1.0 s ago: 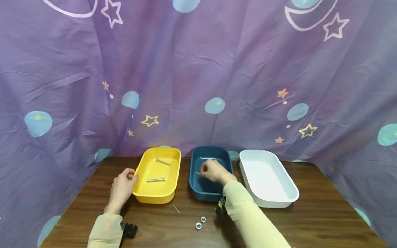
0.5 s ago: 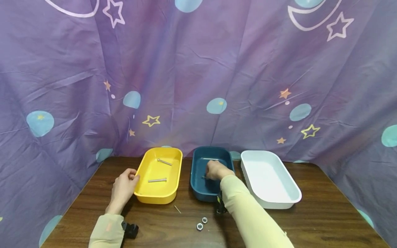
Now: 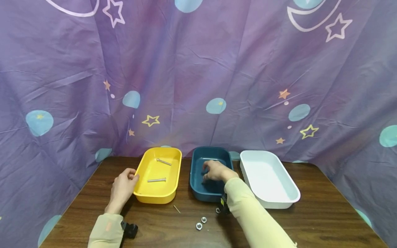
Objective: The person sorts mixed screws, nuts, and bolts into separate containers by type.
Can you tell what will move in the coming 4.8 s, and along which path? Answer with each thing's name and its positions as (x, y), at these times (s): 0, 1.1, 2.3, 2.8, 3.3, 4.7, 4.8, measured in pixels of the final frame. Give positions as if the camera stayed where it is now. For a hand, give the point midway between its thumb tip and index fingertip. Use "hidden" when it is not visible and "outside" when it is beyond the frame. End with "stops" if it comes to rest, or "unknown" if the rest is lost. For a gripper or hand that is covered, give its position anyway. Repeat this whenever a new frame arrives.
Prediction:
small brass screw: (177, 209) (177, 209) (172, 218) (172, 219) (172, 207) (200, 173) (201, 171)
right hand: (209, 174) (197, 185) (186, 216) (186, 217) (185, 207) (211, 174) (211, 172)

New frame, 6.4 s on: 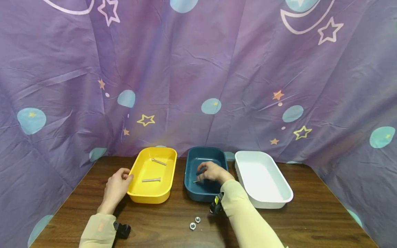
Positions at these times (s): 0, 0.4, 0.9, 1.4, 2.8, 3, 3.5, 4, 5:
left hand: (139, 171) (139, 172) (139, 171) (139, 171) (139, 170) (138, 170) (139, 170) (137, 169) (164, 170)
right hand: (203, 174) (202, 166) (210, 171) (219, 180) (280, 169) (281, 172) stops

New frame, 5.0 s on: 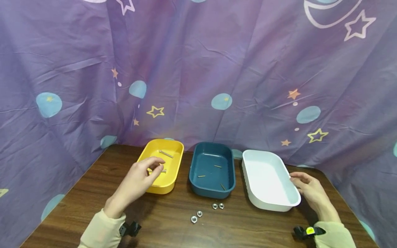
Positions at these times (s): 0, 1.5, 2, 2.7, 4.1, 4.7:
silver hex nut: (194, 219) (194, 219) (194, 218) (195, 218) (230, 195) (266, 176)
left hand: (170, 163) (197, 211) (198, 216) (200, 218) (234, 195) (268, 178)

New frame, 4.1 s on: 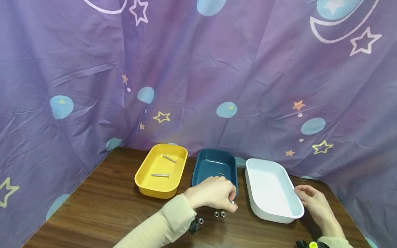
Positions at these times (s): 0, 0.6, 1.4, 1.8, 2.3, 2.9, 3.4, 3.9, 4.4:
silver hex nut: (233, 203) (269, 185) hidden hidden hidden hidden (268, 198) stops
left hand: (237, 203) (271, 187) (273, 198) (283, 197) (294, 199) (279, 210) (256, 216) (232, 212) (212, 214)

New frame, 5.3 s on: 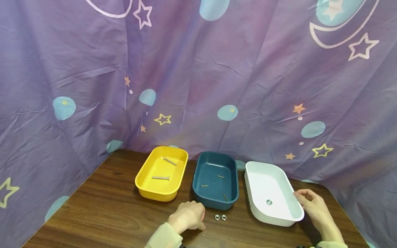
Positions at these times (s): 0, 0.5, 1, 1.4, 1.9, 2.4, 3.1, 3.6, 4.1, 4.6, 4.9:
silver hex nut: hidden hidden (210, 217) (221, 207) (235, 199) (253, 181) (270, 183) (268, 194) (268, 193) stops
left hand: (207, 223) (203, 222) (214, 217) (227, 208) (241, 199) (258, 181) (273, 183) (271, 190) unknown

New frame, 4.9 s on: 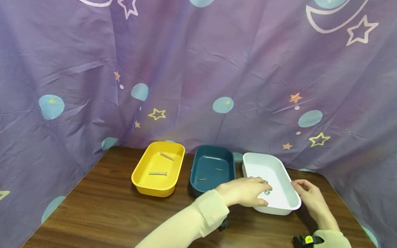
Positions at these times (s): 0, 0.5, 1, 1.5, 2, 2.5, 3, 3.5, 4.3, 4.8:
silver hex nut: (216, 210) (216, 210) (216, 210) (216, 210) (216, 210) (217, 212) hidden hidden (225, 209) (228, 207)
left hand: (274, 194) (246, 191) (223, 193) (221, 210) (219, 212) (220, 212) (219, 218) (223, 211) (228, 209) (232, 206)

